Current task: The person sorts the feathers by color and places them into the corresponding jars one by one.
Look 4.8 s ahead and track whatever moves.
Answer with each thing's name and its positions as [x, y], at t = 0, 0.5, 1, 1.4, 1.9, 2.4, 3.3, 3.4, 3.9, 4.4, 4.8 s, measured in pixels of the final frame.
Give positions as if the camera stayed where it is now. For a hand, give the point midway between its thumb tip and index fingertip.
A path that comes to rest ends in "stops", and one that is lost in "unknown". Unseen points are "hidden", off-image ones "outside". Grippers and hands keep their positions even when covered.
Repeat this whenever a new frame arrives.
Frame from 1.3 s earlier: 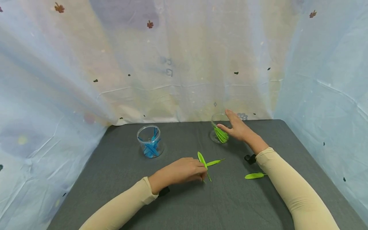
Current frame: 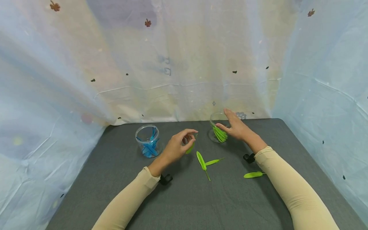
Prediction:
green feather: [190, 148] [198, 134] [201, 118] [204, 116] [211, 117] [216, 119] [215, 126] hidden hidden hidden hidden
left hand: [194, 138] [192, 126] [192, 113] [196, 111] [203, 113] [209, 114] [206, 122] [206, 125] [204, 140] [204, 159] [205, 170]

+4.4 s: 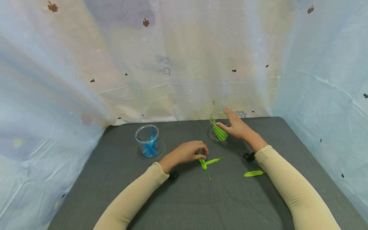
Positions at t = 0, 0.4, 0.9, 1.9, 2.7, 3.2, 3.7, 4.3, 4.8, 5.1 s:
long green feather: [203, 163] [203, 163] [204, 164] hidden [194, 152] [190, 153] [192, 146] [193, 133] [198, 122] [202, 115]
left hand: [204, 158] [205, 170] [205, 174] [205, 174] [200, 156] [196, 148] [193, 135] [186, 122] [185, 114] [187, 111]

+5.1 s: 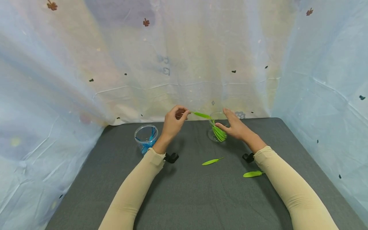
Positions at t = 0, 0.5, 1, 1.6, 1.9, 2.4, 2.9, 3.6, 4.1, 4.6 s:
long green feather: [201, 115] [210, 115] [215, 118] [216, 124] hidden hidden hidden hidden hidden hidden
left hand: [187, 111] [194, 109] [201, 112] [210, 117] [208, 117] [202, 127] [205, 139] [216, 155] [220, 159] [220, 161]

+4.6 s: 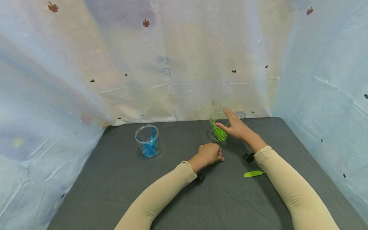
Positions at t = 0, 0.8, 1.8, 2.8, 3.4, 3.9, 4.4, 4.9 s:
slim green feather: hidden hidden hidden [196, 139] [203, 124] [206, 115] [213, 121] [216, 123]
left hand: [220, 161] [219, 157] [208, 145] [196, 126] [193, 114] [196, 108] [205, 111] [209, 113]

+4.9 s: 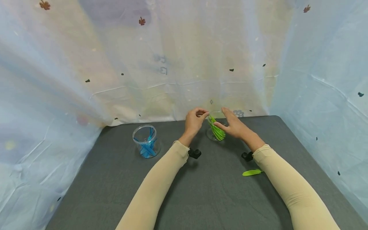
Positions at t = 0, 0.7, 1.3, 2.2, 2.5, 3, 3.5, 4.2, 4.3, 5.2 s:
left hand: [207, 112] [210, 115] [207, 115] [212, 116] [214, 116] stops

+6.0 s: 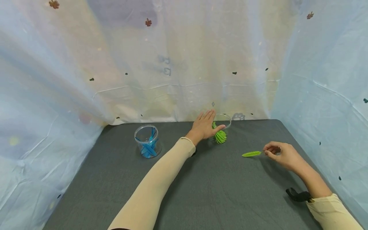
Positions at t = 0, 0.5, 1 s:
green feather: [252, 154] [249, 127] hidden
right hand: [263, 153] [261, 132] unknown

